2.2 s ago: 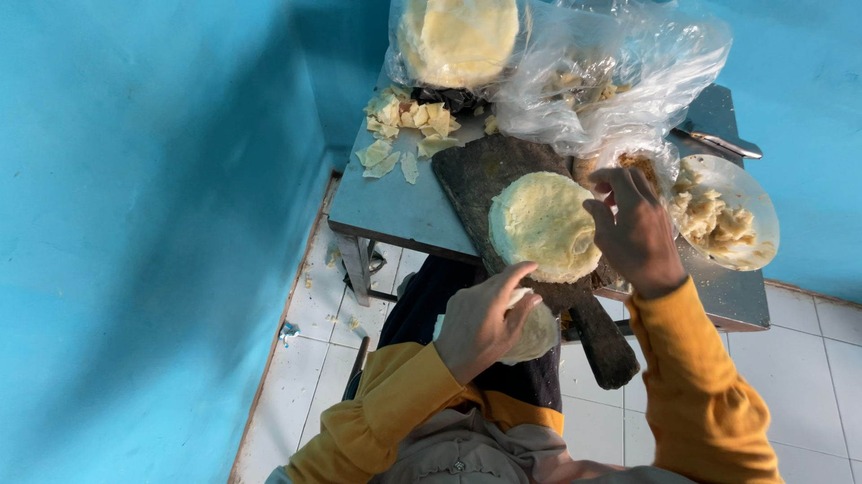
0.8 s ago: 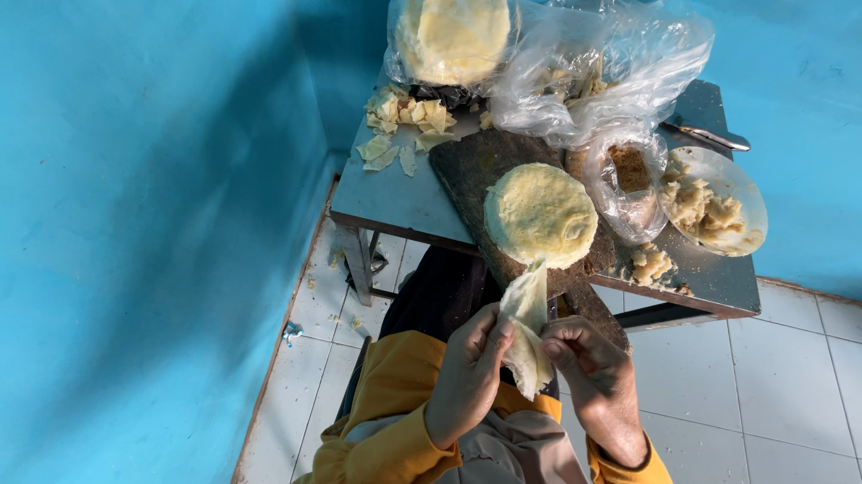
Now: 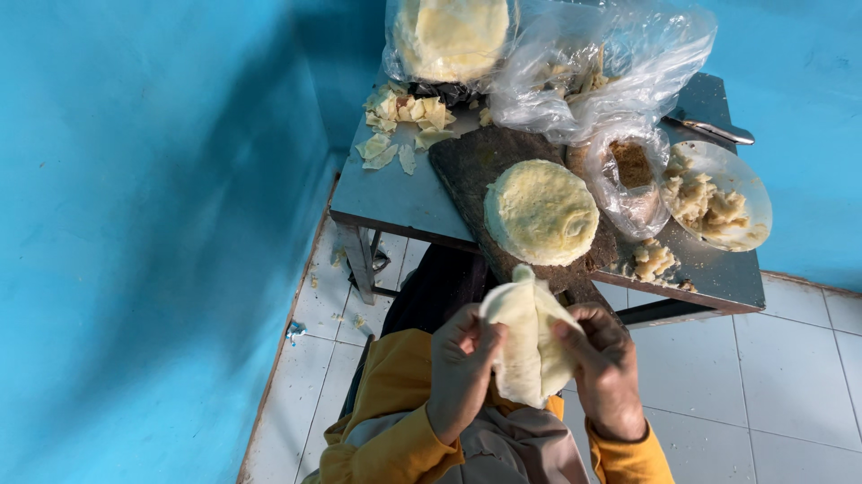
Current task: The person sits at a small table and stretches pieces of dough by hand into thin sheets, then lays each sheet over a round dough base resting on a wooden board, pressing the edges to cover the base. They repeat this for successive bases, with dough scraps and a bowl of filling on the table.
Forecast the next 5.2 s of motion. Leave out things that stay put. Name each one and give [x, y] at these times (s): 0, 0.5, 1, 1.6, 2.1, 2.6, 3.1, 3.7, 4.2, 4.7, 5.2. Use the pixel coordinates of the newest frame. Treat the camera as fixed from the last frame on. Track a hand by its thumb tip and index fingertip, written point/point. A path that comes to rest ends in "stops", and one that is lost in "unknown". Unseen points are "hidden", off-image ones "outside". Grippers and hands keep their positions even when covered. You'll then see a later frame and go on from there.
thin round dough sheet: [550, 343] [572, 352] [574, 200] [544, 207] stops
thin layered dough sheets: [516, 339] [481, 331] [469, 328] [497, 301] [525, 293] [534, 305] [555, 300] [531, 306] [511, 335] [512, 352] [522, 352]
left hand: [503, 325]/[508, 320] [439, 309]/[452, 296] [469, 290]/[483, 274] [517, 266]/[518, 223] [527, 252]/[532, 252] [516, 271]/[515, 255] [509, 290]/[515, 289] [508, 318]/[518, 315] [486, 329]/[477, 318] [495, 344]/[493, 346] [466, 349]/[466, 337]
right hand: [559, 326]/[558, 314] [603, 324]/[604, 317] [615, 183]/[597, 169] [574, 200]/[573, 195] [576, 284]/[579, 253] [578, 316]/[573, 287] [596, 297]/[597, 276] [528, 333]/[519, 319] [545, 348]/[533, 347] [551, 351]/[538, 346] [544, 361]/[542, 349]

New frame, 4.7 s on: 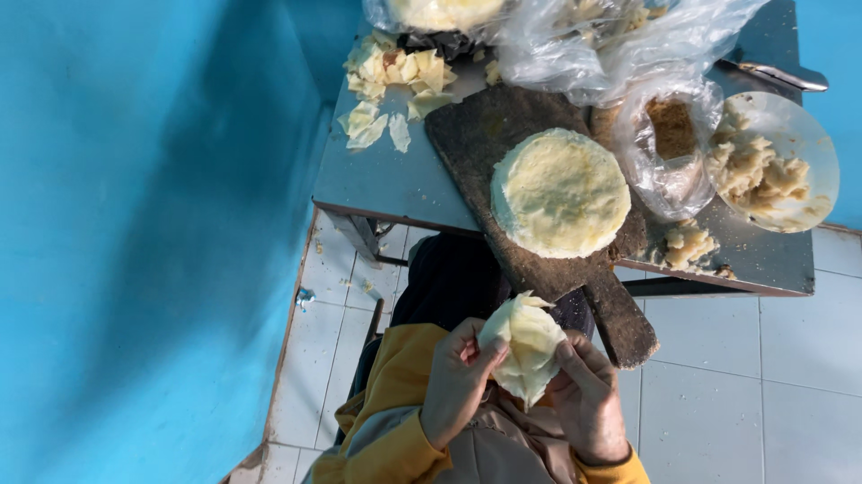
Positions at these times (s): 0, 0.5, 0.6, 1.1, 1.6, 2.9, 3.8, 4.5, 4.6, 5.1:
thin round dough sheet: hidden [486, 338] [499, 354] [412, 155] [417, 139] stops
thin layered dough sheets: [524, 348] [535, 347] [521, 372] [601, 380] [552, 283] [540, 324] [530, 319] [546, 342] [548, 338] [534, 335]
left hand: [506, 342]/[504, 342] [474, 347]/[474, 331] [496, 350]/[503, 339] [384, 124]/[389, 115] [540, 294]/[554, 253] [545, 315]/[550, 288] [502, 306]/[505, 310] [527, 335]/[520, 321] [514, 319]/[514, 327] [472, 303]/[487, 301]
right hand: [568, 346]/[553, 339] [559, 354]/[557, 341] [546, 355]/[536, 350] [617, 347]/[611, 343] [593, 282]/[569, 257] [573, 320]/[572, 295] [562, 337]/[558, 324] [563, 336]/[565, 321] [586, 329]/[591, 315] [601, 320]/[601, 312]

